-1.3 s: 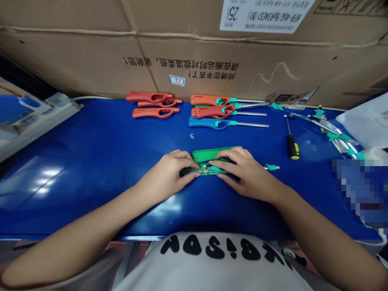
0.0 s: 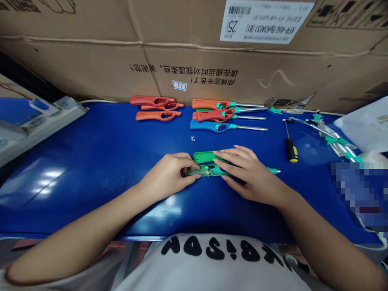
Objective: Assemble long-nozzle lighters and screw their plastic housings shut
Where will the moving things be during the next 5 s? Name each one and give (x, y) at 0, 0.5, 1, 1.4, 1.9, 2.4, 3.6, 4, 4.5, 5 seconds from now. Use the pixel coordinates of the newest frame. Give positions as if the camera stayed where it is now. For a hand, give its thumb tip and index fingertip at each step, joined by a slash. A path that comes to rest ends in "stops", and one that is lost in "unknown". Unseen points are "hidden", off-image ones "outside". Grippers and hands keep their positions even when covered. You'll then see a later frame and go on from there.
green plastic housing cover: (213, 156) (213, 156) (213, 156) (213, 156) (213, 156) (213, 156) (217, 154) (219, 154) (223, 153) (219, 164)
left hand: (199, 174)/(203, 173) (203, 175)/(208, 173) (203, 174)/(208, 174) (203, 175)/(207, 174) (203, 174)/(209, 172) (203, 175)/(207, 173) (203, 177)/(209, 171) (202, 177)/(206, 173) (203, 168)/(208, 154) (203, 175)/(208, 161)
right hand: (225, 177)/(212, 165) (232, 172)/(231, 174) (225, 174)/(224, 174) (221, 173)/(225, 174) (220, 181)/(210, 173) (219, 183)/(208, 176) (232, 163)/(224, 159) (236, 163)/(233, 161) (239, 151)/(240, 153) (225, 172)/(220, 157)

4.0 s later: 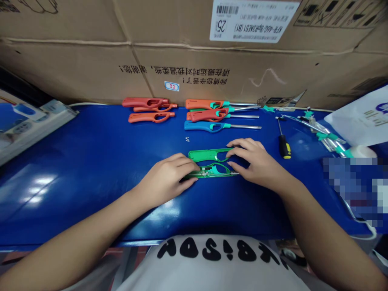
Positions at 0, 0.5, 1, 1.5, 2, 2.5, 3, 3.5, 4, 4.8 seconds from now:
green long-nozzle lighter body: (215, 171) (217, 170) (215, 172) (215, 173) (214, 172) (213, 172) (211, 170) (212, 175) (213, 164) (213, 171)
green plastic housing cover: (213, 154) (215, 154) (212, 165) (211, 168) (209, 168) (208, 169) (207, 168) (208, 172) (210, 161) (209, 169)
left hand: (197, 178)/(202, 174) (197, 169)/(203, 155) (198, 176)/(203, 161) (198, 180)/(203, 167) (196, 178)/(199, 167) (196, 178)/(198, 167) (197, 176)/(198, 165) (202, 181)/(205, 175) (195, 170)/(199, 163) (201, 179)/(206, 169)
right hand: (231, 162)/(228, 160) (233, 150)/(234, 153) (220, 171)/(215, 157) (218, 177)/(214, 165) (216, 176)/(213, 163) (214, 176)/(214, 164) (217, 174)/(209, 162) (217, 177)/(211, 170) (224, 166)/(222, 159) (219, 175)/(217, 169)

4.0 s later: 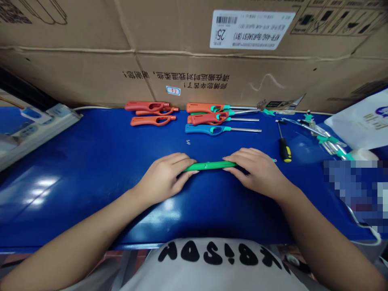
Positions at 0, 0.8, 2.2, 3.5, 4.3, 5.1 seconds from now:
green long-nozzle lighter body: (213, 167) (213, 174) (212, 173) (212, 174) (212, 165) (209, 176)
green plastic housing cover: (210, 164) (209, 172) (208, 170) (208, 172) (208, 163) (205, 175)
left hand: (196, 172)/(199, 166) (201, 182)/(207, 172) (202, 169)/(208, 163) (200, 180)/(205, 174) (193, 173)/(198, 167) (200, 184)/(202, 181)
right hand: (225, 169)/(222, 162) (220, 178)/(218, 172) (215, 179)/(211, 166) (218, 179)/(216, 168) (231, 166)/(224, 161) (227, 175)/(219, 173)

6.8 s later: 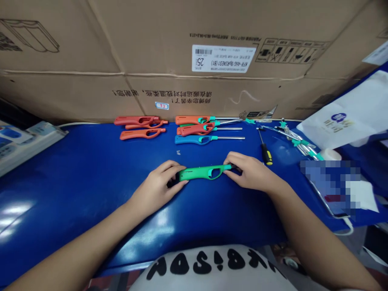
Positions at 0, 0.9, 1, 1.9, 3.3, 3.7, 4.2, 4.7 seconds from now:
green long-nozzle lighter body: (207, 173) (208, 174) (208, 176) (206, 181) (209, 181) stops
green plastic housing cover: (202, 172) (201, 174) (202, 176) (200, 181) stops
black and yellow screwdriver: (266, 154) (268, 147) (276, 140) (205, 154) (208, 157) (213, 155) (216, 153) (222, 150)
left hand: (185, 181)/(189, 171) (185, 183)/(189, 174) (187, 184)/(190, 175) (190, 192)/(191, 181) (178, 155)/(178, 153) (177, 154)/(178, 154) (179, 156)/(178, 152) (182, 166)/(179, 160)
right hand: (225, 171)/(224, 170) (267, 150)/(269, 147) (271, 141)/(272, 139) (206, 157)/(205, 149) (208, 160)/(207, 151) (214, 159)/(213, 149) (217, 155)/(217, 147) (229, 145)/(224, 145)

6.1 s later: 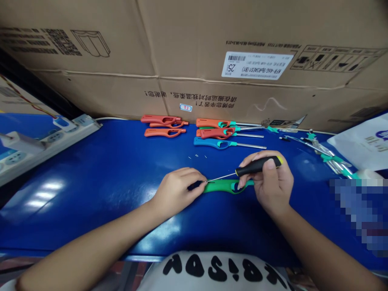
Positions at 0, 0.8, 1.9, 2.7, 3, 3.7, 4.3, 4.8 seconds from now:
green long-nozzle lighter body: (226, 187) (225, 187) (222, 187) (221, 189) (220, 189) (219, 190) (216, 192) (221, 190)
green plastic housing cover: (221, 185) (220, 185) (219, 185) (219, 187) (218, 188) (217, 188) (213, 192) (219, 190)
black and yellow screwdriver: (255, 167) (254, 174) (255, 178) (248, 187) (246, 190) (240, 188) (223, 182) (230, 176)
small metal screw: (207, 181) (210, 186) (210, 189) hidden hidden hidden hidden hidden
left hand: (205, 183)/(207, 185) (208, 189)/(210, 189) (216, 201)/(215, 181) (214, 196)/(220, 184) (215, 197)/(219, 184) (215, 197)/(219, 184) (213, 196)/(217, 192) (215, 197)/(219, 189)
right hand: (266, 160)/(256, 160) (263, 174)/(252, 166) (244, 185)/(267, 166) (236, 192)/(255, 174) (234, 195)/(251, 177) (230, 194)/(241, 174) (210, 186)/(207, 167) (237, 178)/(218, 156)

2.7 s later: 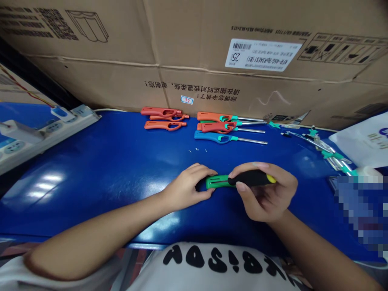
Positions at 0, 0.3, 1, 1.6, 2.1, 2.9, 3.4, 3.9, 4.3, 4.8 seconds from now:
black and yellow screwdriver: (249, 179) (246, 181) (240, 180) (223, 174) (231, 167) (229, 172) (237, 171) (228, 172) (229, 176) (228, 172)
left hand: (214, 189)/(219, 178) (214, 190)/(219, 178) (214, 190)/(219, 177) (212, 189)/(216, 185) (214, 190)/(218, 182) stops
right hand: (236, 185)/(256, 164) (234, 187)/(253, 168) (229, 186)/(242, 165) (210, 178)/(208, 159) (238, 170)/(220, 147) (229, 176)/(219, 158) (230, 174)/(228, 159) (231, 177)/(221, 154) (231, 182)/(217, 161) (236, 175)/(221, 150)

